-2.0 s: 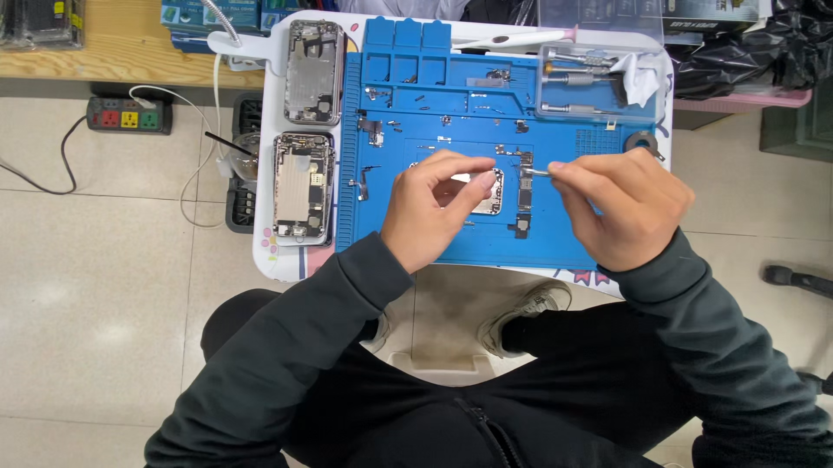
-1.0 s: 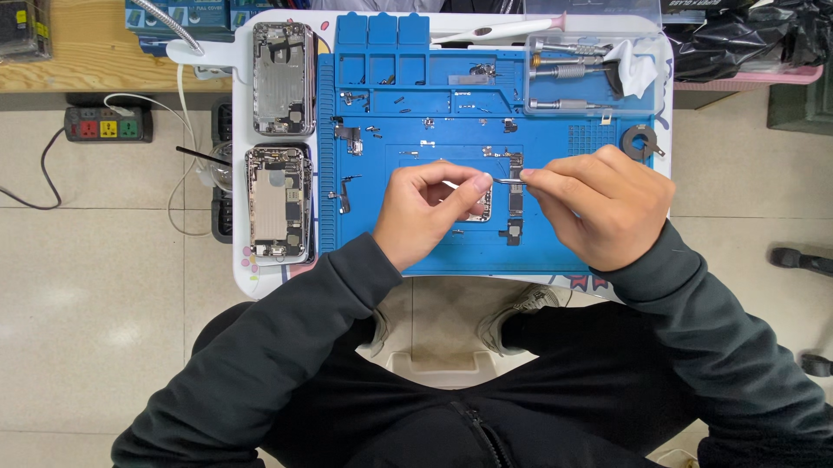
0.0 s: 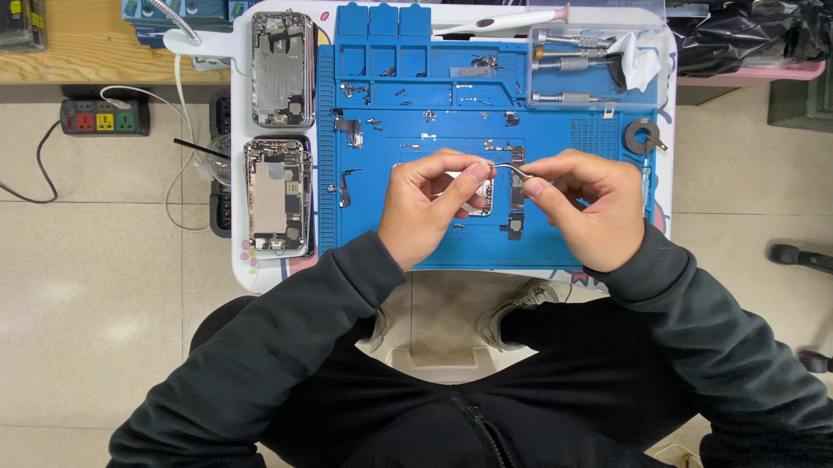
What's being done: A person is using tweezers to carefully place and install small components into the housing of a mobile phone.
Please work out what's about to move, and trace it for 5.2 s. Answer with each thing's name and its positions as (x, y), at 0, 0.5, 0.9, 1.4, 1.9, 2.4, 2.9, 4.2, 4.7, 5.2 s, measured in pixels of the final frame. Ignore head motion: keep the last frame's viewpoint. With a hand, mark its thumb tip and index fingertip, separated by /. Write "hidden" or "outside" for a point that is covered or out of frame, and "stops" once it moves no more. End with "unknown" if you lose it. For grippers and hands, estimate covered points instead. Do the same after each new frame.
left hand: (485, 170)/(494, 165) (479, 171)/(489, 151) (484, 173)/(488, 154) (481, 173)/(489, 147) (479, 171)/(490, 148) (481, 173)/(494, 150) (482, 175)/(495, 157) (479, 174)/(490, 157) stops
right hand: (528, 178)/(520, 169) (543, 167)/(538, 158) (539, 171)/(534, 165) (543, 166)/(536, 162) (537, 168)/(526, 164) (535, 172)/(524, 168) (535, 173)/(525, 167) (534, 174)/(525, 172) (533, 171)/(532, 174) (534, 172)/(533, 172)

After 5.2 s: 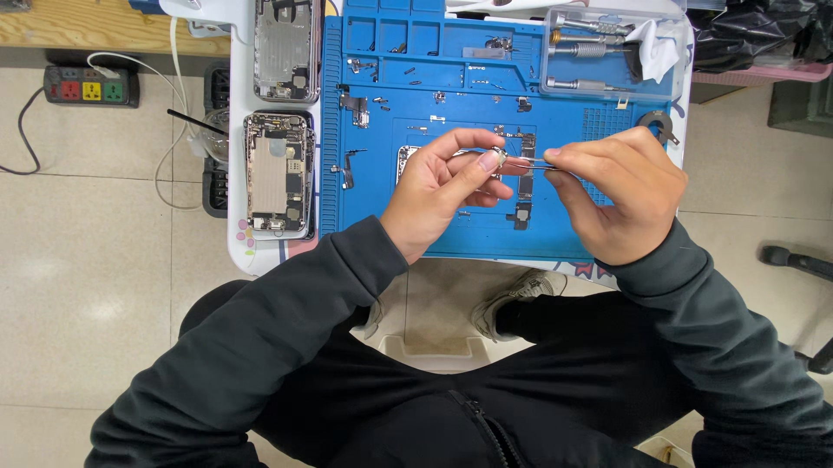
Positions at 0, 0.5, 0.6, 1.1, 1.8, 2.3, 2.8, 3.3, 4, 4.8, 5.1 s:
right hand: (551, 160)/(550, 159) (552, 164)/(552, 159) (552, 163)/(551, 160) (550, 164)/(550, 159) (543, 170)/(539, 157) (534, 175)/(533, 159) (533, 175)/(530, 160) (534, 174)/(533, 159) (531, 176)/(532, 160) (529, 176)/(528, 162) (526, 181)/(525, 164)

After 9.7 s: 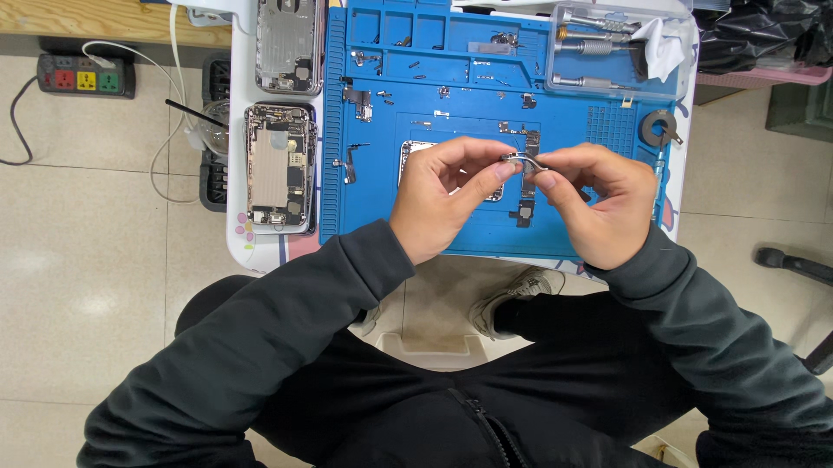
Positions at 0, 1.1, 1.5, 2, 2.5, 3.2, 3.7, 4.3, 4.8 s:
curved metal tweezers: (548, 170) (601, 152) (622, 136) (591, 146) stops
small silver phone component: (509, 159) (510, 169) (500, 169) (496, 176) (496, 186) hidden hidden hidden hidden
left hand: (515, 168)/(519, 152) (509, 181)/(509, 175) (502, 176)/(494, 174) (492, 179)/(496, 174) (494, 188)/(496, 186) (494, 188)/(495, 184) (494, 182)/(495, 184) (496, 180)/(480, 194) (494, 186)/(481, 204)
right hand: (537, 171)/(536, 160) (565, 147)/(564, 138) (610, 134)/(607, 130) (588, 145)/(593, 140) stops

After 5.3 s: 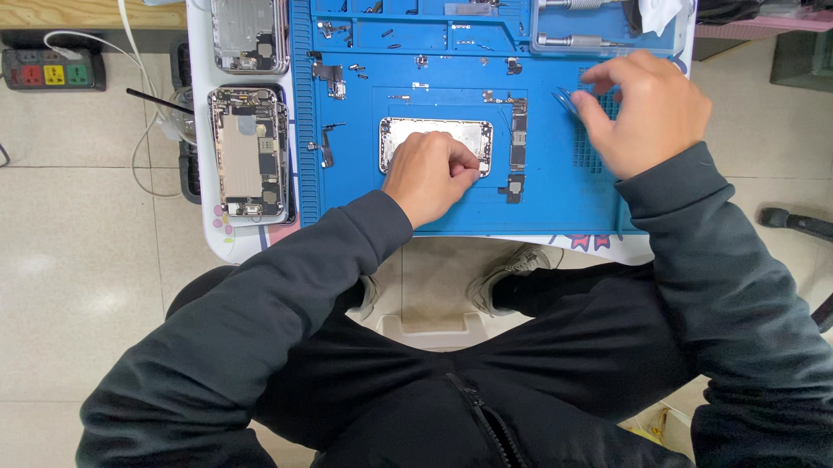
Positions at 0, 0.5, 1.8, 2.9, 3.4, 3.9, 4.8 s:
left hand: (475, 170)/(476, 174) (464, 171)/(472, 167) (458, 171)/(465, 170) (468, 170)/(475, 169) stops
right hand: (577, 92)/(589, 84) (505, 157)/(489, 163) (485, 173)/(489, 165) (485, 182)/(491, 152) (487, 180)/(488, 161) (487, 180)/(491, 132) (488, 177)/(489, 159)

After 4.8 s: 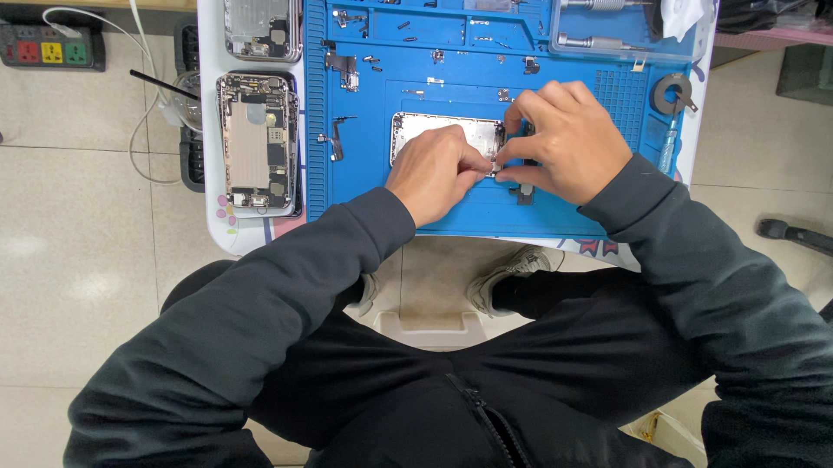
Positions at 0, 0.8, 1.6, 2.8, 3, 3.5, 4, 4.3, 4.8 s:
curved metal tweezers: hidden hidden hidden hidden hidden hidden (586, 105) (598, 108) (535, 156)
right hand: (501, 177)/(503, 159) (499, 181)/(502, 150) (499, 182)/(500, 140) (497, 173)/(502, 156) (496, 174)/(505, 156) (496, 171)/(503, 152) (579, 113)/(607, 97) (588, 111)/(604, 110) (524, 151)/(529, 152)

